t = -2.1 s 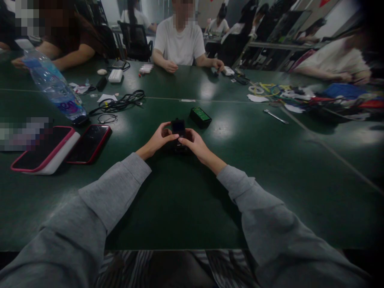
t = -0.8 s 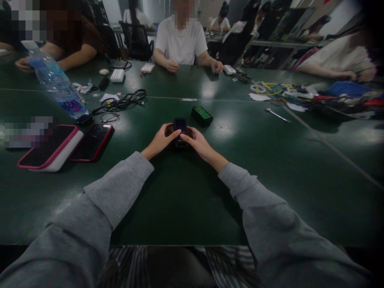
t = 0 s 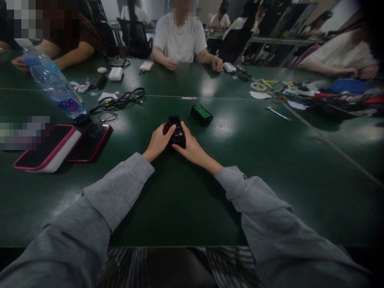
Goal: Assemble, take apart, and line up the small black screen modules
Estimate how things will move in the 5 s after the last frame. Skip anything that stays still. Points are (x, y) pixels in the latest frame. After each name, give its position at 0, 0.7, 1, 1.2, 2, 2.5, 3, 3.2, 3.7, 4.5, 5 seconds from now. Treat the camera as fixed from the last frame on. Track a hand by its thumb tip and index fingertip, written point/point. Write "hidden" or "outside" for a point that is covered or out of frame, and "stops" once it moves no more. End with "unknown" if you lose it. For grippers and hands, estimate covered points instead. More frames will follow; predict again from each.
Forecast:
black plastic module case: (176, 131) (176, 131) (174, 131) (174, 130) (170, 124) stops
black plastic module case: (202, 117) (202, 117) (202, 117) (202, 117) (202, 117) (201, 115) (203, 121) (203, 121) (194, 124) stops
green circuit board with screen: (175, 129) (176, 129) (174, 129) (175, 128) (170, 122) stops
green circuit board with screen: (202, 112) (202, 112) (202, 112) (202, 112) (202, 112) (202, 111) (204, 117) (204, 118) (194, 123) (197, 118) (196, 118)
left hand: (175, 126)/(173, 124) (175, 127)/(172, 117) (181, 133)/(175, 119) (185, 140)/(176, 119) (176, 136)/(171, 117) stops
right hand: (172, 146)/(179, 120) (173, 145)/(179, 121) (175, 145)/(177, 122) (175, 144)/(178, 123) (184, 137)/(183, 126) (198, 130)/(202, 116) (207, 122)/(205, 121) (202, 125)/(210, 115) (195, 133)/(194, 118) (195, 133)/(197, 116) (195, 129)/(195, 118)

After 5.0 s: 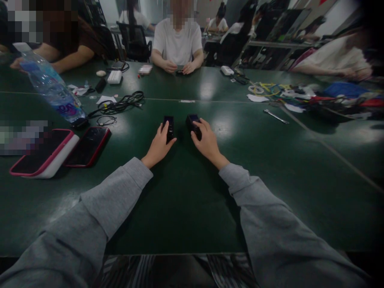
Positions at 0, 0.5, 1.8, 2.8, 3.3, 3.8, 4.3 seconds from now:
black plastic module case: (169, 128) (169, 128) (161, 118) (156, 125) stops
black plastic module case: (194, 126) (192, 126) (192, 125) (194, 124) (194, 124) (200, 122) (185, 115)
left hand: (175, 139)/(169, 121) (175, 139)/(169, 121) (168, 134)/(156, 112) (166, 138)/(170, 131) (166, 137)/(167, 128) (159, 136)/(162, 129) (160, 136)/(162, 129)
right hand: (193, 133)/(193, 122) (186, 137)/(196, 117) (190, 137)/(193, 122) (193, 135)/(197, 122) (193, 134)/(197, 120) (199, 131)/(205, 116) (186, 134)/(191, 115)

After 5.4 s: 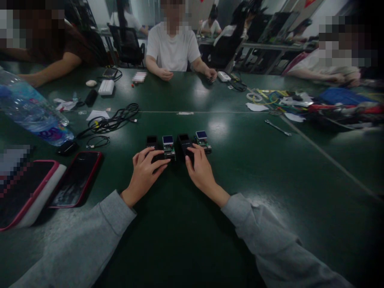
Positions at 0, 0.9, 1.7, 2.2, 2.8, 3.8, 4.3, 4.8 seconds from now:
green circuit board with screen: (203, 142) (203, 142) (203, 142) (203, 142) (203, 142) (201, 141) (200, 144) (192, 146)
left hand: (164, 165)/(169, 160) (152, 153)/(152, 147) (158, 157)/(155, 145) (165, 165)/(162, 147) (163, 162)/(161, 147) (158, 155)/(152, 143) (149, 149)/(149, 146) (151, 150)/(150, 147)
right hand: (187, 157)/(187, 148) (186, 157)/(186, 147) (182, 161)/(180, 147) (182, 162)/(180, 147) (183, 162)/(180, 149) (199, 151)/(197, 140) (203, 146)/(204, 135) (195, 150)/(196, 137)

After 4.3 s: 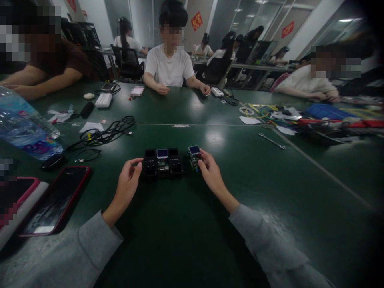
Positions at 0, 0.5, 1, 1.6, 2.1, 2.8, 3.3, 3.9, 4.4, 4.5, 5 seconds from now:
green circuit board with screen: (195, 158) (187, 160) (185, 161) (186, 161) (186, 161) (186, 161) (186, 161) (185, 162) (189, 164) (188, 166) (358, 228)
left hand: (141, 164)/(142, 160) (144, 165)/(143, 161) (145, 166)/(144, 161) (136, 166)/(120, 177) (138, 172)/(120, 172) (133, 192)/(122, 180) (130, 193)/(121, 183) (95, 148)/(129, 145) (105, 147)/(124, 145) (108, 147)/(125, 145) (116, 149)/(128, 146)
right hand: (198, 160)/(199, 149) (190, 164)/(191, 151) (188, 164)/(189, 151) (203, 163)/(211, 171) (196, 165)/(212, 166) (204, 178)/(214, 171) (202, 160)/(209, 161) (180, 169)/(184, 162) (187, 165)/(191, 157) (187, 170)/(189, 157) (340, 234)/(356, 217)

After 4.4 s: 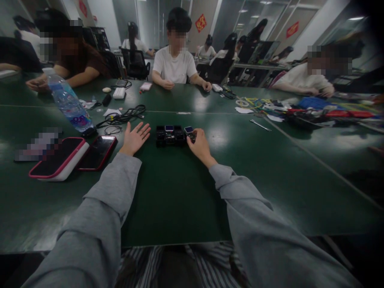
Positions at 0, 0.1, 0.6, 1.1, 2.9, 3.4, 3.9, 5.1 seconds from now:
black plastic module case: (179, 135) (179, 135) (179, 135) (179, 135) hidden hidden (291, 174) (154, 162)
green circuit board with screen: (190, 134) (190, 136) (312, 177) (319, 183) (319, 183) (319, 183) (286, 171) (151, 160)
left hand: (129, 122)/(142, 122) (131, 122)/(142, 123) (136, 125)/(144, 124) (136, 125)/(144, 124) (138, 125)/(145, 125) (139, 125)/(146, 125) (140, 124)/(146, 124) (158, 141)/(157, 129)
right hand: (189, 138)/(192, 132) (189, 141)/(191, 132) (300, 182)/(312, 169) (249, 157)/(258, 140) unknown

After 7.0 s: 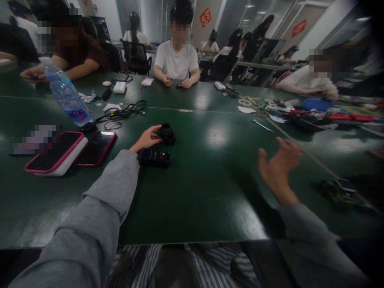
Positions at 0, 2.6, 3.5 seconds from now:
black plastic module case: (166, 134) hidden (180, 137)
green circuit board with screen: (343, 194) hidden (180, 134)
left hand: (161, 142)/(162, 126) (161, 138)/(164, 134) (162, 137)/(164, 132)

